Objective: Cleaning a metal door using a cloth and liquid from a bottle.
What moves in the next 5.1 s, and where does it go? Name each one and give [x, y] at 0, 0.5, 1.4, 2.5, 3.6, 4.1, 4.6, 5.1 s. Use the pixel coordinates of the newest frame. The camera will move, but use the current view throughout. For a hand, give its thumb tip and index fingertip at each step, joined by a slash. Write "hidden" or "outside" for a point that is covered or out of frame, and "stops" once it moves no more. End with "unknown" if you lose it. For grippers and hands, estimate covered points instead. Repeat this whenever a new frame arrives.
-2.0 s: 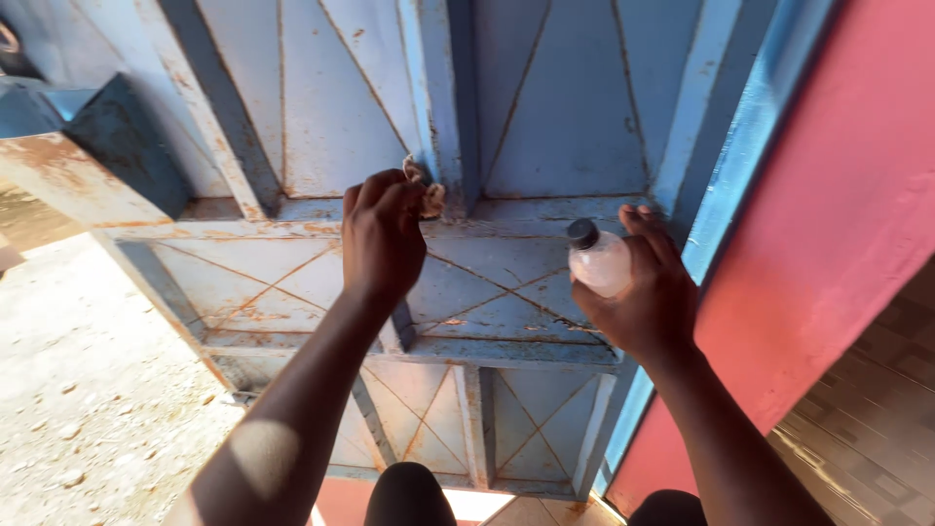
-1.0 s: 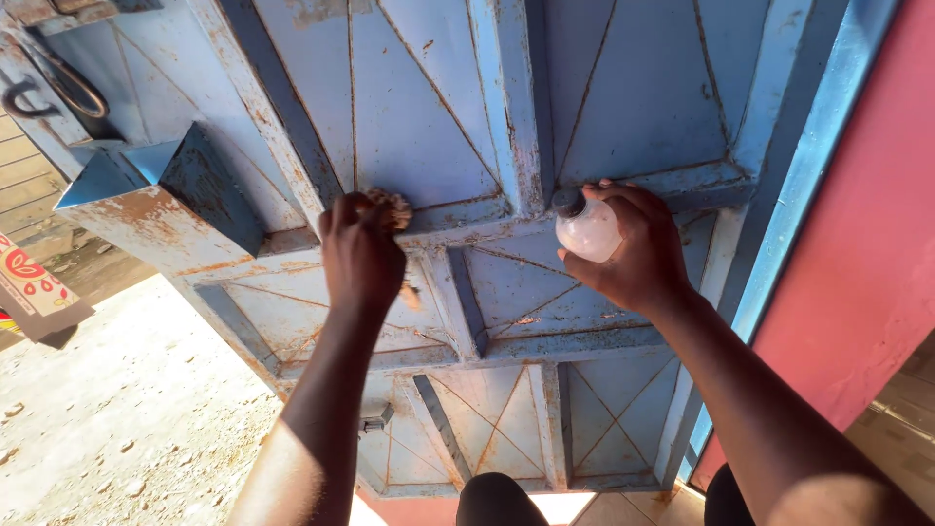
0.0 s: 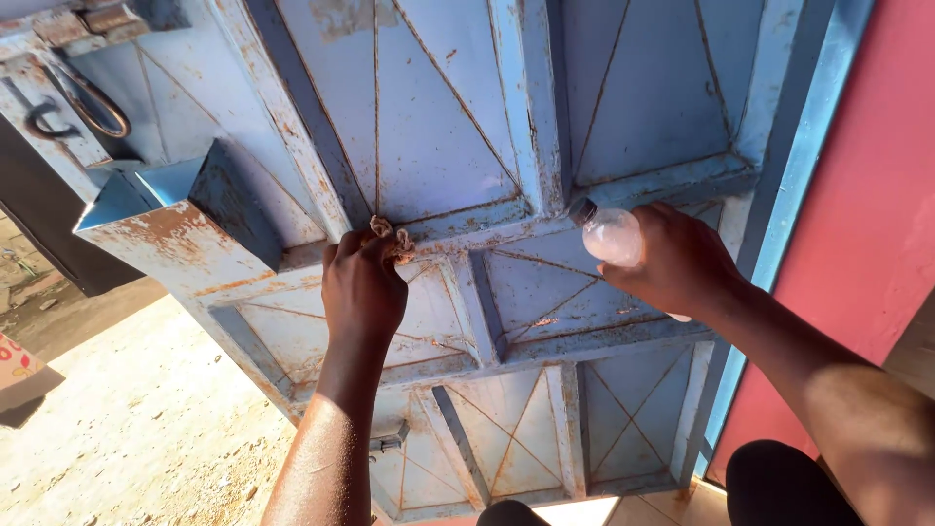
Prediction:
frayed beige cleaning cloth: [392, 240] [382, 244] [446, 228] [441, 238] [514, 228] [431, 228] [481, 220] [377, 239]
clear plastic bottle with black cap: [618, 241] [615, 230] [613, 250] [603, 265] [614, 204] [613, 218] stops
left hand: [379, 260]/[394, 236] [377, 267]/[385, 246] [444, 240]/[446, 226] [442, 252]/[445, 231] [507, 242]/[521, 222] [426, 240]/[426, 229] [477, 236]/[483, 212] [378, 252]/[378, 241]
right hand: [605, 273]/[634, 233] [614, 265]/[637, 232] [594, 270]/[629, 262] [585, 269]/[614, 263] [613, 222]/[618, 179] [608, 237]/[616, 198] stops

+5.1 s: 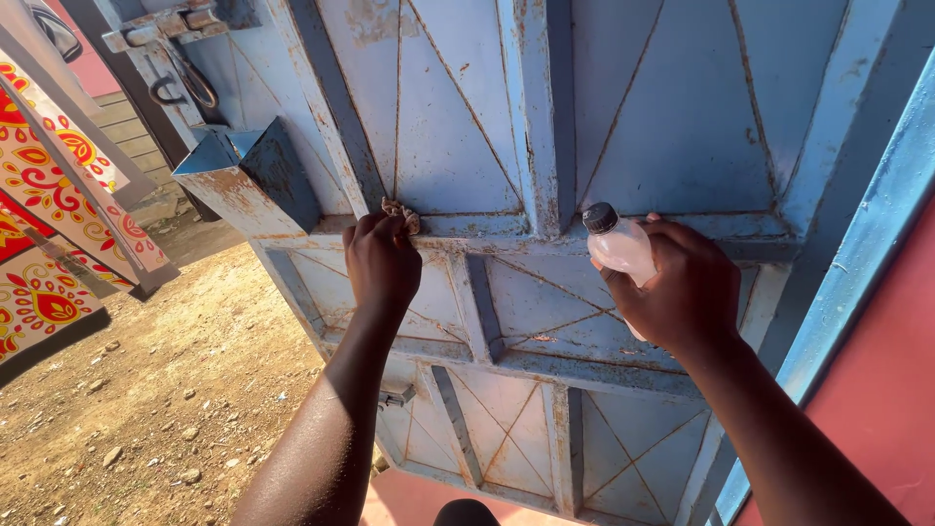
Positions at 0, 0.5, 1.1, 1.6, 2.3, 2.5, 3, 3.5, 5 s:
frayed beige cleaning cloth: [402, 218] [513, 214] [406, 206] [440, 217] [493, 222] [440, 216] [398, 223] [394, 228] [469, 213]
left hand: [400, 229]/[403, 219] [498, 229]/[510, 210] [403, 216]/[411, 199] [434, 224]/[436, 213] [492, 233]/[496, 213] [439, 219]/[442, 211] [400, 233]/[397, 221] [397, 240]/[393, 234] [471, 223]/[468, 218]
right hand: [607, 269]/[639, 228] [604, 268]/[642, 232] [600, 269]/[638, 236] [598, 269]/[640, 233] [599, 275]/[647, 229] [600, 277]/[641, 234] [595, 278]/[632, 234] [594, 281]/[637, 233] [586, 280]/[628, 240]

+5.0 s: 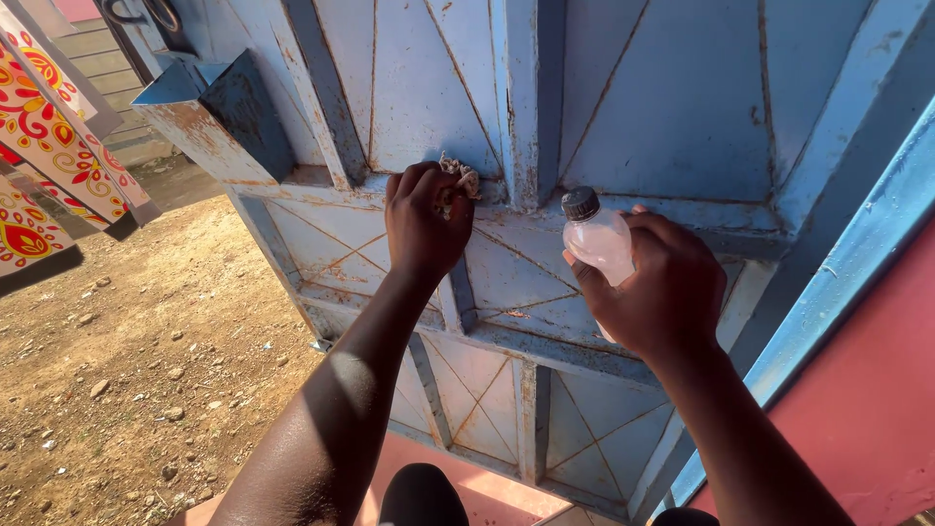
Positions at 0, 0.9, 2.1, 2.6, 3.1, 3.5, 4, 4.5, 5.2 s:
frayed beige cleaning cloth: [457, 180] [455, 184] outside outside outside outside outside outside outside
clear plastic bottle with black cap: [600, 248] [600, 247] outside outside outside outside outside outside outside
left hand: [459, 190]/[456, 185] [455, 198]/[450, 187] outside outside outside outside outside outside outside
right hand: [573, 259]/[621, 220] [575, 264]/[621, 213] [399, 6]/outside outside outside outside outside outside outside

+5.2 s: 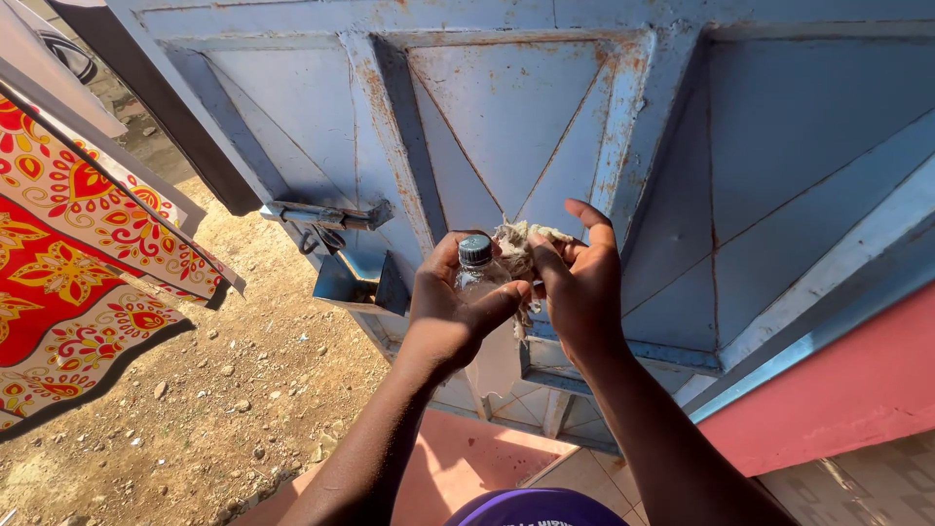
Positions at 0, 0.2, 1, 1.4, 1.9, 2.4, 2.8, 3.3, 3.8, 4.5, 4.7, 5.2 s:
frayed beige cleaning cloth: [522, 251] [508, 249] [503, 303] hidden hidden hidden [552, 302] [541, 309] [536, 303] [527, 320] stops
clear plastic bottle with black cap: [486, 310] [476, 307] [453, 307] [445, 295] [475, 271] [468, 304] [487, 324] [490, 312] [479, 310] [472, 307] [471, 309] [464, 308]
left hand: [525, 288]/[502, 251] [514, 281]/[492, 247] [487, 275]/[458, 237] [471, 255]/[445, 234] [494, 321]/[451, 252] [491, 334]/[465, 266] [490, 364]/[478, 284] [454, 333]/[483, 282] [448, 327]/[476, 280] [447, 313]/[476, 276] stops
right hand: [541, 240]/[563, 207] [525, 257]/[502, 247] [512, 276]/[503, 271] [440, 329]/[450, 270] [449, 280]/[465, 247] [512, 278]/[463, 267] [578, 282]/[566, 270] [558, 288]/[555, 275] [552, 284]/[547, 277] [543, 297]/[538, 293] [552, 290]/[549, 284] [542, 288]/[538, 283]

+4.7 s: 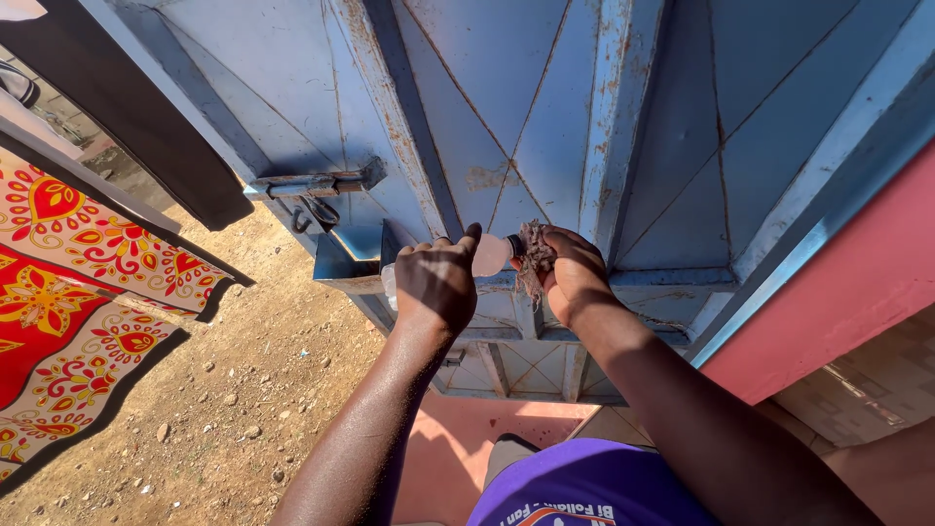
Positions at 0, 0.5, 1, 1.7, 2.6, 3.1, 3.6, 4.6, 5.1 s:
frayed beige cleaning cloth: [533, 257] [531, 256] [513, 258] [496, 273] [537, 233] [532, 115] [517, 163] [523, 195] [537, 196]
clear plastic bottle with black cap: [475, 257] [467, 258] [365, 219] [344, 257] [352, 266] [330, 281] stops
left hand: [451, 259]/[473, 225] [448, 261]/[467, 224] [400, 234]/[361, 208] [374, 265]/[339, 243] [386, 276]/[327, 253] [407, 294]/[381, 265] [405, 291]/[377, 281] stops
right hand: [551, 231]/[546, 227] [541, 228]/[536, 225] [528, 232]/[522, 229] [508, 248]/[504, 246] [552, 209]/[547, 205] [523, 128]/[531, 103] [526, 171]/[522, 144] [537, 210]/[529, 189] [548, 209]/[541, 187]

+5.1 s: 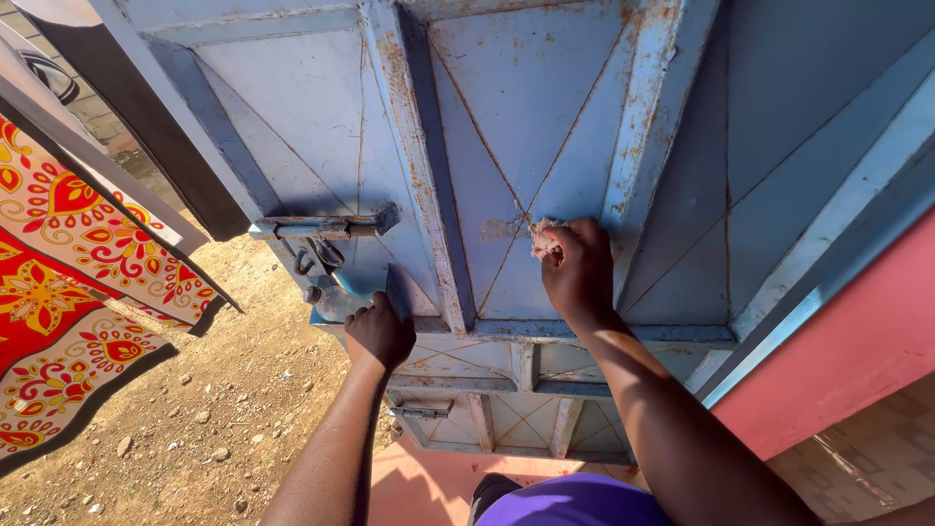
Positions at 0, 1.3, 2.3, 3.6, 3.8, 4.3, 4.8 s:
frayed beige cleaning cloth: [545, 240] [564, 234] [569, 219] [541, 250] [552, 220] [534, 228] [526, 238]
right hand: [554, 253]/[549, 232] [565, 248]/[575, 226] [564, 231]/[580, 212] [545, 260]/[554, 245] [549, 229]/[563, 212] [535, 239]/[544, 219] [530, 249]/[535, 226]

